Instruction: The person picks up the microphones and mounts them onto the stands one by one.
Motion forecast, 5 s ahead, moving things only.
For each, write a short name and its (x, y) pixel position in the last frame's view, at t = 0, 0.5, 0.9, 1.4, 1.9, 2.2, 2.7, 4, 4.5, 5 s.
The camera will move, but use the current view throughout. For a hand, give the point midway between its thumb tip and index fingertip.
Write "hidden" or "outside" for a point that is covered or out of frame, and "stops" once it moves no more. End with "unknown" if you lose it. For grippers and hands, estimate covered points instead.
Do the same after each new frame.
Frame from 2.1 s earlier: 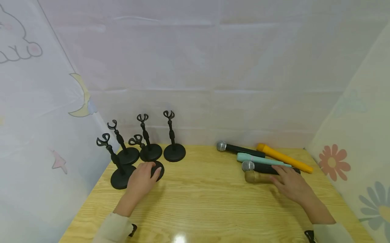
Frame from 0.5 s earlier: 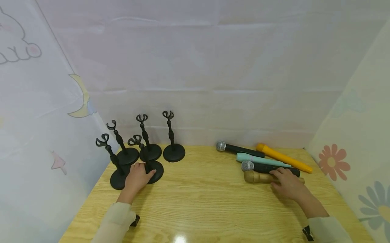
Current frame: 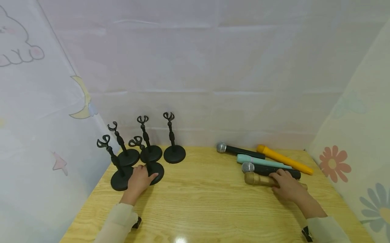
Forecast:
black microphone stand: (146, 159) (147, 160) (148, 159) (150, 160) (156, 162) (161, 163) (166, 165) (184, 170) (191, 173) (197, 175)
gold microphone: (272, 182) (272, 183) (272, 180) (271, 178) (270, 176) (270, 175) (268, 173) (262, 170) (259, 168) (257, 166)
left hand: (154, 173) (155, 173) (156, 173) (159, 174) (165, 176) (169, 177) (174, 180) (190, 187) (197, 190) (202, 192)
right hand: (276, 184) (278, 185) (274, 184) (276, 185) (274, 182) (273, 180) (270, 178) (261, 174) (258, 172) (253, 169)

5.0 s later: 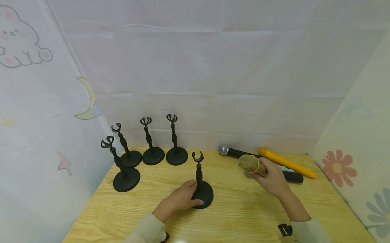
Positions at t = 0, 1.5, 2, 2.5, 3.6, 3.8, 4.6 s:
black microphone stand: (199, 177) (213, 184) (216, 185) (217, 186) (217, 186) (218, 186) hidden
gold microphone: (259, 168) (248, 163) (239, 159) (228, 158) (215, 161) (217, 162) (221, 164)
left hand: (204, 194) (217, 202) (220, 203) stops
right hand: (255, 171) (244, 162) (233, 158) (226, 158) (214, 160) stops

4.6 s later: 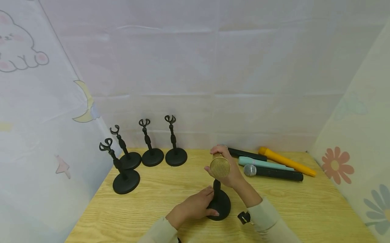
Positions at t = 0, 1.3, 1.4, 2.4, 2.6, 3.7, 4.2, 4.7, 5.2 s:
black microphone stand: hidden (217, 187) (217, 187) (217, 190) (217, 190) (217, 190) (214, 189) (210, 188) (206, 186)
gold microphone: (219, 164) (219, 165) (219, 165) (219, 170) (219, 171) (220, 171) (215, 170) (212, 169) (206, 168)
right hand: (213, 162) (213, 164) (213, 165) (213, 166) (212, 166) (220, 167) (234, 168) (247, 172) (261, 174)

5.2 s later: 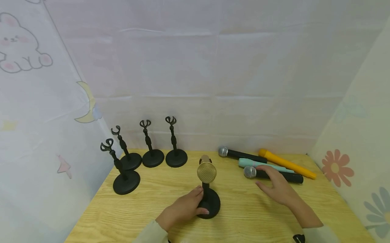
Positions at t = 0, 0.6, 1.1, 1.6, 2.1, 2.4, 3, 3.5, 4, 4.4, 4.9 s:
black microphone stand: (206, 187) (197, 184) (189, 181) (182, 179) (178, 177) (174, 175) (167, 172) (160, 168) (153, 165) stops
gold microphone: (206, 169) (196, 166) (186, 163) (179, 160) (174, 158) (170, 156) (163, 153) (155, 148) (148, 145) stops
left hand: (210, 203) (202, 200) (195, 198) (188, 195) (184, 193) (181, 190) (175, 186) (168, 182) (161, 179) stops
right hand: (260, 176) (268, 176) (270, 177) (272, 178) stops

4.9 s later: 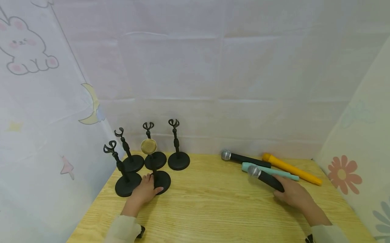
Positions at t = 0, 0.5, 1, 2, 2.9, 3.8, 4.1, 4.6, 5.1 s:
black microphone with silver head: (277, 185) (276, 184) (274, 183) (273, 185) (270, 184) stops
black microphone stand: (177, 145) (177, 145) (177, 145) (176, 145) (179, 148) (186, 155) (188, 160) (192, 166) (195, 172)
left hand: (160, 183) (172, 187) (181, 171) (182, 159) (186, 162) (192, 170) (195, 174) (198, 181) (201, 187)
right hand: (278, 185) (277, 183) (274, 183) (274, 186) (270, 185) stops

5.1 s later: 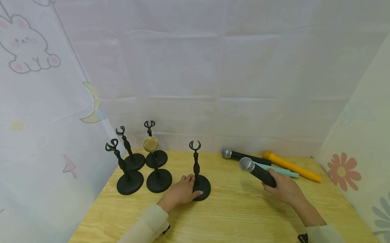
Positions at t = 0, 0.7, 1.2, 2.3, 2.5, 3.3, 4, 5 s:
black microphone with silver head: (269, 180) (268, 179) (267, 176) (260, 170) (259, 168) (256, 165) (255, 160) (242, 156)
black microphone stand: (197, 170) (202, 178) (206, 182) (216, 191) (217, 192) (222, 196) stops
left hand: (202, 185) (208, 193) (212, 198) (222, 207) (223, 209) (227, 212) stops
right hand: (269, 181) (267, 179) (265, 177) (257, 170) (256, 170) (251, 165) (248, 161) (236, 152)

